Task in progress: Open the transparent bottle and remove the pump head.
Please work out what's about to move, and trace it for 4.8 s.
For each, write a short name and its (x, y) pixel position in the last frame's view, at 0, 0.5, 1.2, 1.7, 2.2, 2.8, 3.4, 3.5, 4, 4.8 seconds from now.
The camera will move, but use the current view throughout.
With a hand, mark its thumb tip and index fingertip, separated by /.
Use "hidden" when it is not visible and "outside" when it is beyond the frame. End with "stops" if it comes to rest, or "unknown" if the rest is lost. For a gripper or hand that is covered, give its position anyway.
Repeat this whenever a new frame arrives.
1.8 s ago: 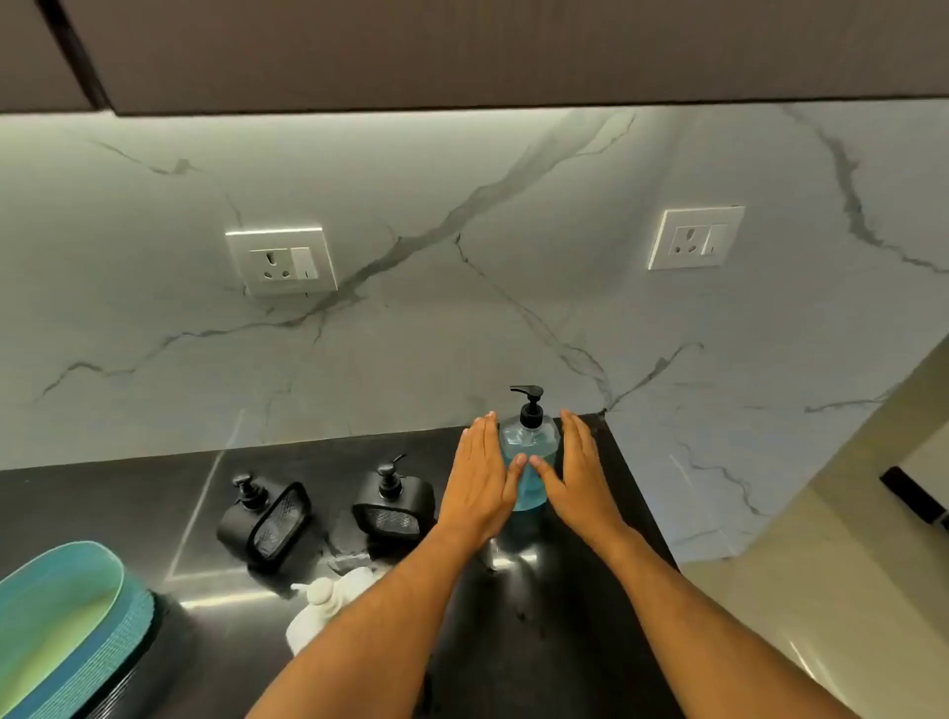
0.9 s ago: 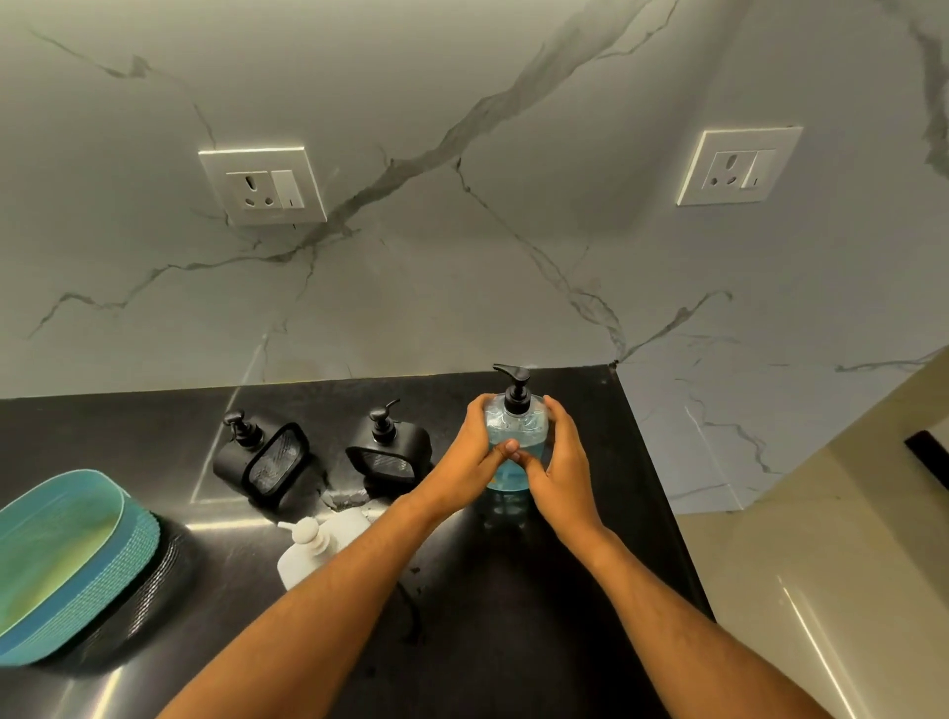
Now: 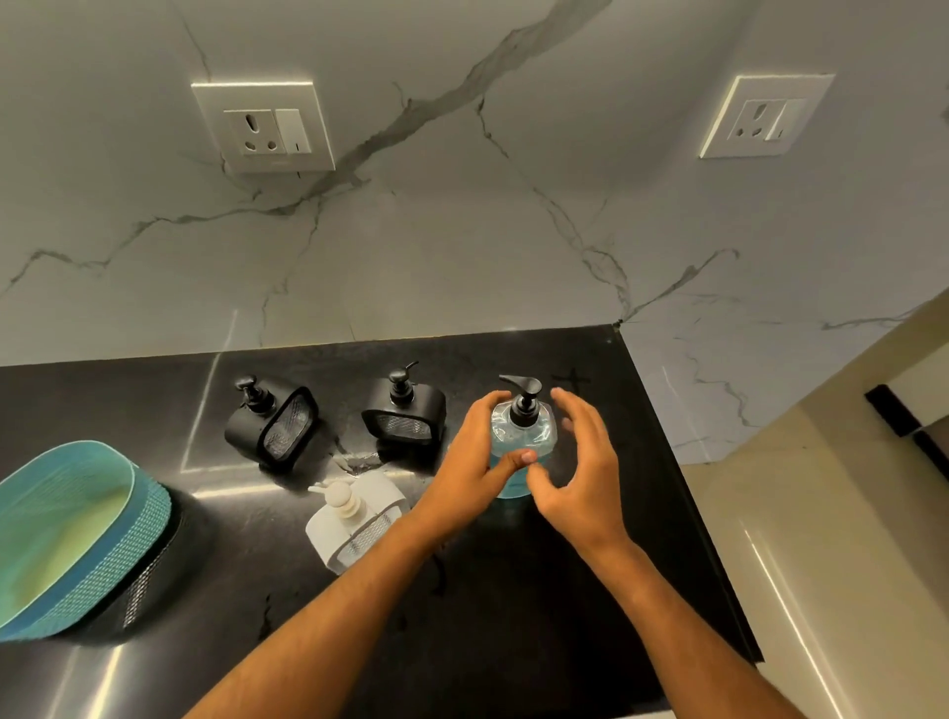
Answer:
black pump head with tube: (523, 403) (524, 410) (528, 402) (529, 399) (527, 401) (528, 402) (561, 359) (573, 352) (627, 339) (777, 379)
left hand: (533, 449)/(512, 395) (524, 456)/(513, 400) (531, 447)/(508, 395) (532, 447)/(510, 396) (528, 448)/(511, 397) (529, 448)/(509, 395) (534, 451)/(507, 398) (533, 450)/(506, 397) (534, 454)/(509, 400) (534, 474)/(503, 399)
right hand: (528, 460)/(556, 394) (506, 428)/(522, 402) (501, 419)/(520, 366) (513, 425)/(520, 347) (502, 418)/(531, 352) (495, 421)/(519, 379) (526, 379)/(547, 361) (531, 369)/(554, 348) (568, 349)/(596, 320) (697, 373)/(728, 346)

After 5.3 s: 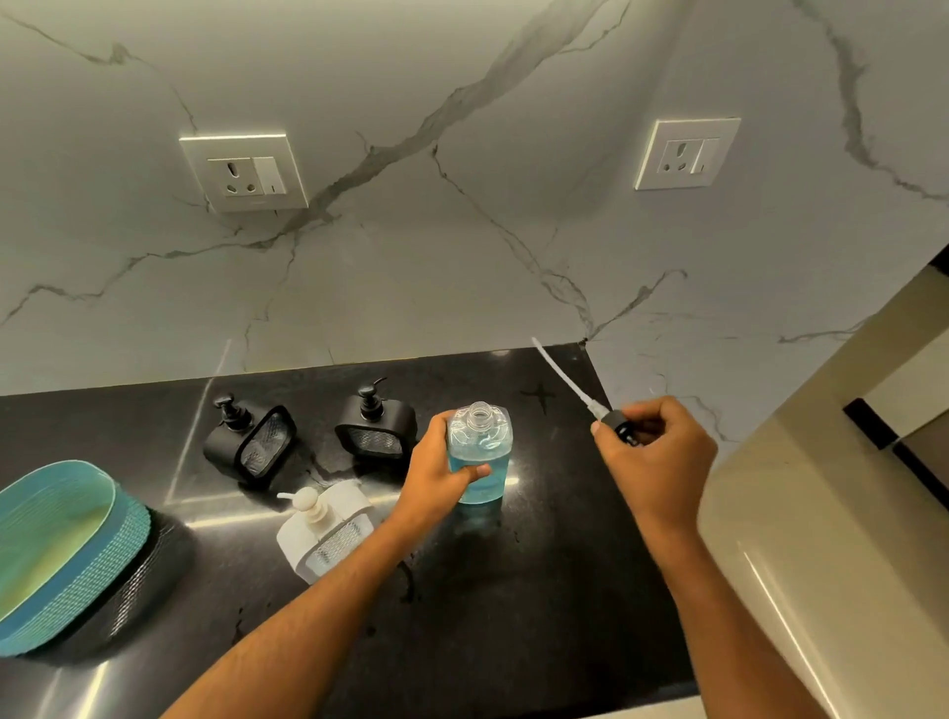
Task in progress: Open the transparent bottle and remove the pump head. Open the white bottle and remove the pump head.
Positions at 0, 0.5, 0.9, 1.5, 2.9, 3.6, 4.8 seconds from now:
transparent bottle with blue liquid: (480, 452) (498, 422) stops
black pump head with tube: (617, 426) (572, 473) (562, 485) (559, 487) (552, 491) stops
white dispenser bottle: (328, 534) (328, 534) (328, 534) (328, 534) (329, 534) (316, 550) (307, 545)
white pump head with tube: (308, 504) (308, 504) (308, 504) (308, 504) (312, 503) (297, 524) (285, 526)
left hand: (486, 470)/(466, 417) (505, 438)/(486, 390) (505, 433)/(486, 383) (508, 434)/(487, 382) (302, 604)/(247, 556) (323, 568)/(303, 515) (323, 561)/(319, 519)
right hand: (596, 422)/(622, 415) (558, 480)/(572, 463) (546, 492)/(560, 472) (540, 495)/(555, 470) (343, 556)/(352, 485) (318, 561)/(329, 505) (289, 556)/(289, 508)

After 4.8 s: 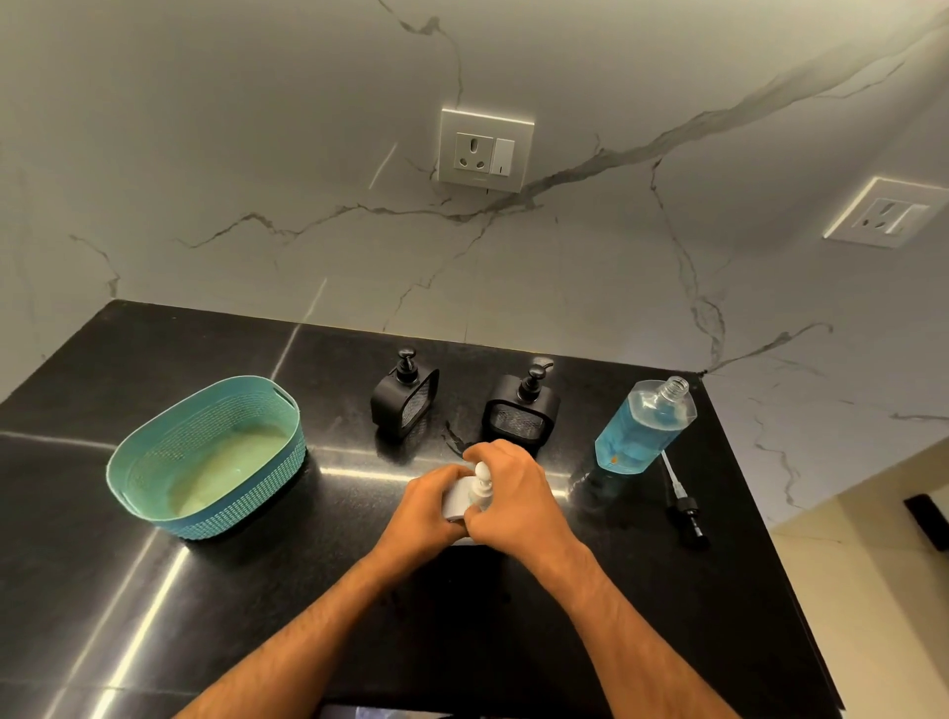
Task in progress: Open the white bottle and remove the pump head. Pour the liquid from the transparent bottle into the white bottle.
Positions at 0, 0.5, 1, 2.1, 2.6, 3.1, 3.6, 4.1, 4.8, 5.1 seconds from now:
white dispenser bottle: (464, 503) (462, 504) (472, 500) (485, 497) (483, 504) (484, 503) (486, 501) (514, 479) (567, 439) (577, 430)
white pump head with tube: (482, 479) (483, 477) (505, 462) (580, 532) (556, 541) (556, 537) (562, 539) (566, 551) stops
left hand: (485, 520)/(480, 481) (485, 526)/(472, 484) (486, 521)/(472, 476) (504, 511)/(468, 497) (502, 527)/(470, 490) (503, 531)/(472, 494) (507, 527)/(475, 494) (533, 503)/(501, 468) (586, 464)/(556, 417) (599, 455)/(564, 412)
right hand: (469, 508)/(468, 463) (465, 498)/(479, 474) (486, 478)/(496, 450) (564, 541)/(575, 527) (539, 553)/(553, 535) (534, 545)/(556, 519) (539, 544)/(564, 520) (595, 511)/(626, 480) (634, 447)/(660, 406) (632, 449)/(659, 411)

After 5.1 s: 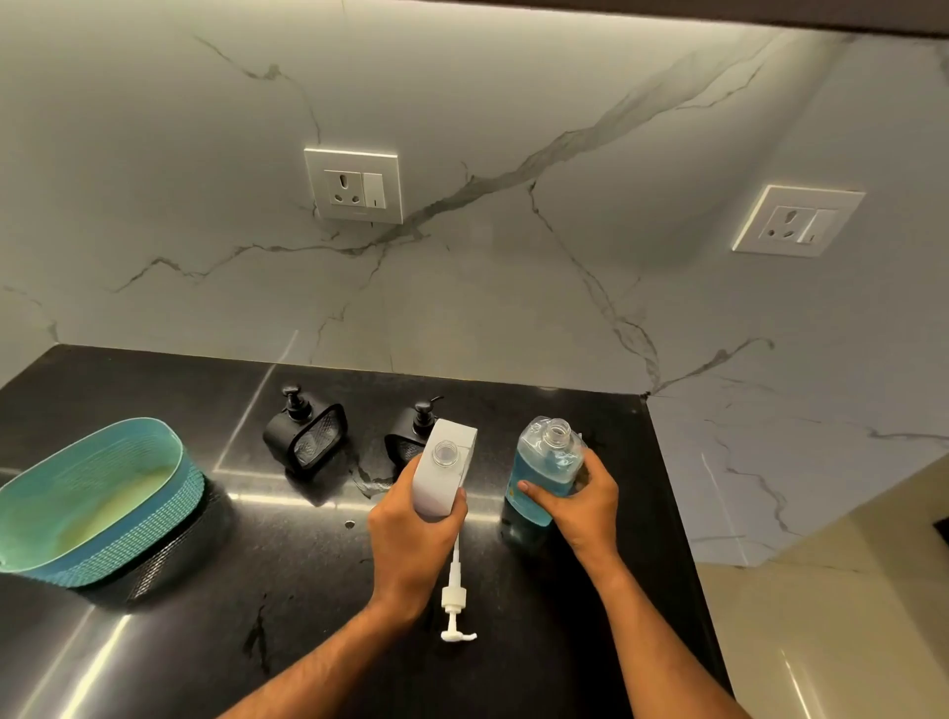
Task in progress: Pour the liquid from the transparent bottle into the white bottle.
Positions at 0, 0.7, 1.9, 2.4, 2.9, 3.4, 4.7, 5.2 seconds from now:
transparent bottle with blue liquid: (544, 470) (538, 487) (411, 500) (422, 497) (426, 495) (432, 490) (428, 484) (425, 483)
white dispenser bottle: (442, 470) (387, 483) (314, 503) stops
left hand: (467, 495)/(432, 450) (421, 510)/(387, 465) (349, 553)/(303, 477) (348, 549)/(301, 475) (348, 549)/(302, 476) (348, 545)/(302, 473) stops
right hand: (522, 486)/(557, 443) (510, 500)/(549, 467) (403, 540)/(432, 483) (406, 540)/(430, 479) (414, 538)/(424, 475) (414, 533)/(427, 470) (412, 526)/(421, 465) (410, 522)/(418, 461)

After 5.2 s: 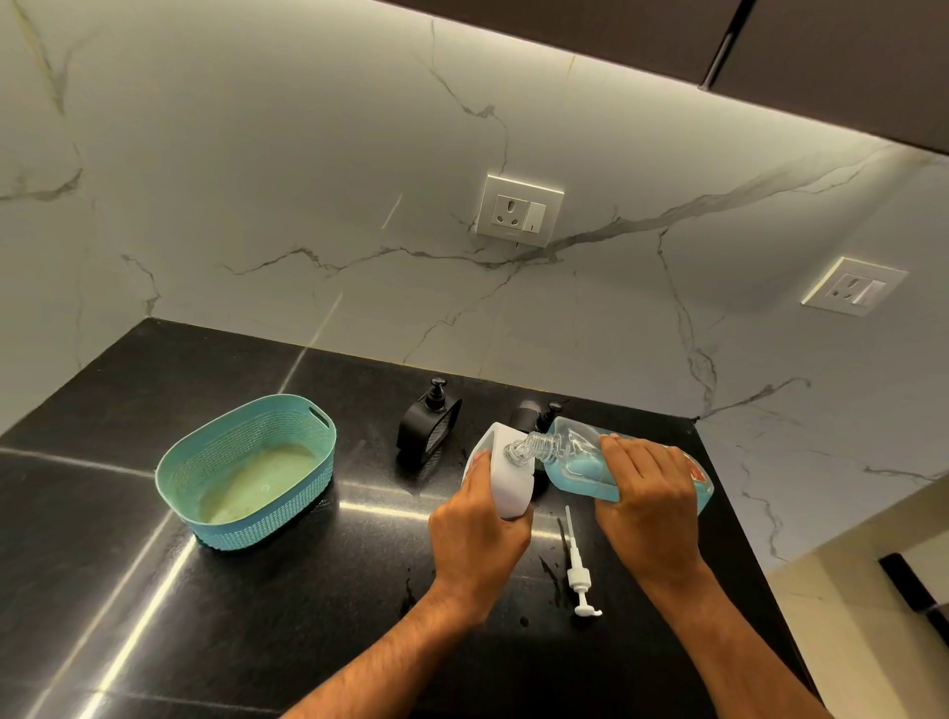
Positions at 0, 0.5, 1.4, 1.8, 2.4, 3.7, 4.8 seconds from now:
transparent bottle with blue liquid: (608, 464) (608, 462) (608, 458) (606, 457) (606, 457) (586, 459) (632, 439)
white dispenser bottle: (507, 471) (507, 469) (506, 467) (504, 467) (505, 467) (519, 459) (568, 471)
left hand: (538, 511)/(489, 449) (539, 510)/(490, 447) (538, 507)/(490, 446) (536, 507)/(488, 445) (535, 507)/(488, 448) (549, 494)/(511, 440) (561, 482)/(560, 444)
right hand: (588, 498)/(610, 444) (590, 495)/(610, 441) (589, 492)/(609, 438) (589, 492)/(606, 437) (587, 492)/(606, 436) (581, 496)/(607, 449) (630, 454)/(634, 420)

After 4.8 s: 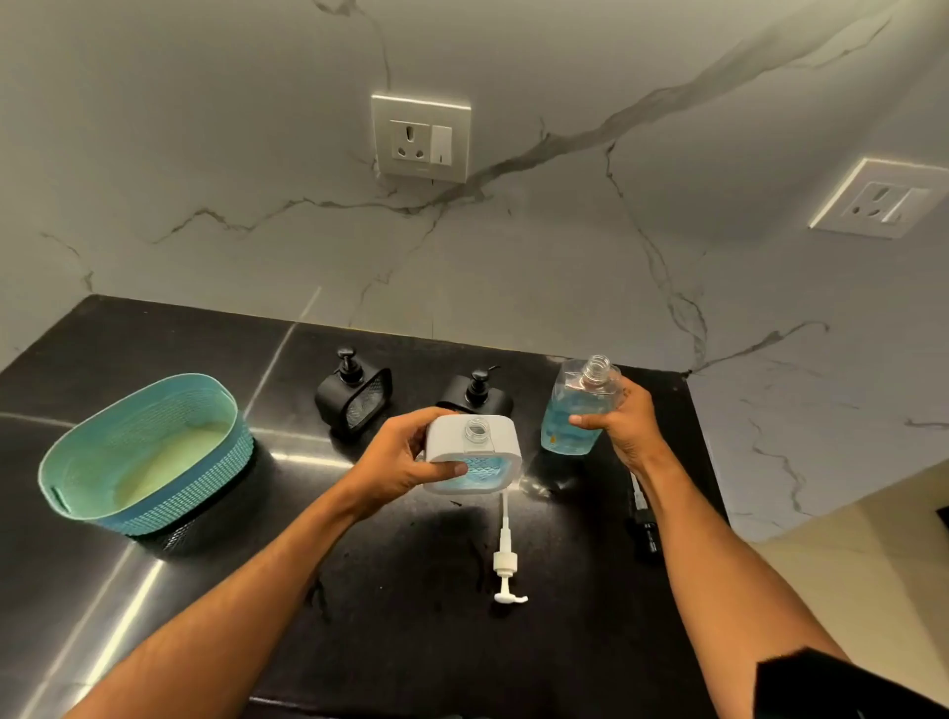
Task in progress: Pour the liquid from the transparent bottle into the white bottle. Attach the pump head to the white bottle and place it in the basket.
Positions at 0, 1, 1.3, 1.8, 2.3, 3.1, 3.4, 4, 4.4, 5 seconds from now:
white dispenser bottle: (473, 454) (473, 461) (455, 479) (435, 525) (424, 548) (424, 541) (425, 540) (413, 543) stops
white pump head with tube: (506, 562) (506, 562) (506, 562) (505, 563) (509, 554) (469, 544) (451, 526) (426, 510) stops
left hand: (463, 467)/(468, 423) (461, 473)/(464, 432) (445, 492)/(448, 449) (424, 540)/(430, 490) (411, 564)/(418, 512) (413, 555)/(421, 507) (413, 555)/(420, 506) (423, 556)/(430, 496) stops
right hand: (572, 426)/(584, 385) (583, 430)/(608, 377) (588, 458)/(620, 418) (494, 551)/(514, 531) (505, 574)/(511, 558) (446, 562)/(464, 533) (440, 545)/(445, 517) (396, 530)/(429, 520) (399, 546)/(440, 476) (402, 543)/(433, 509)

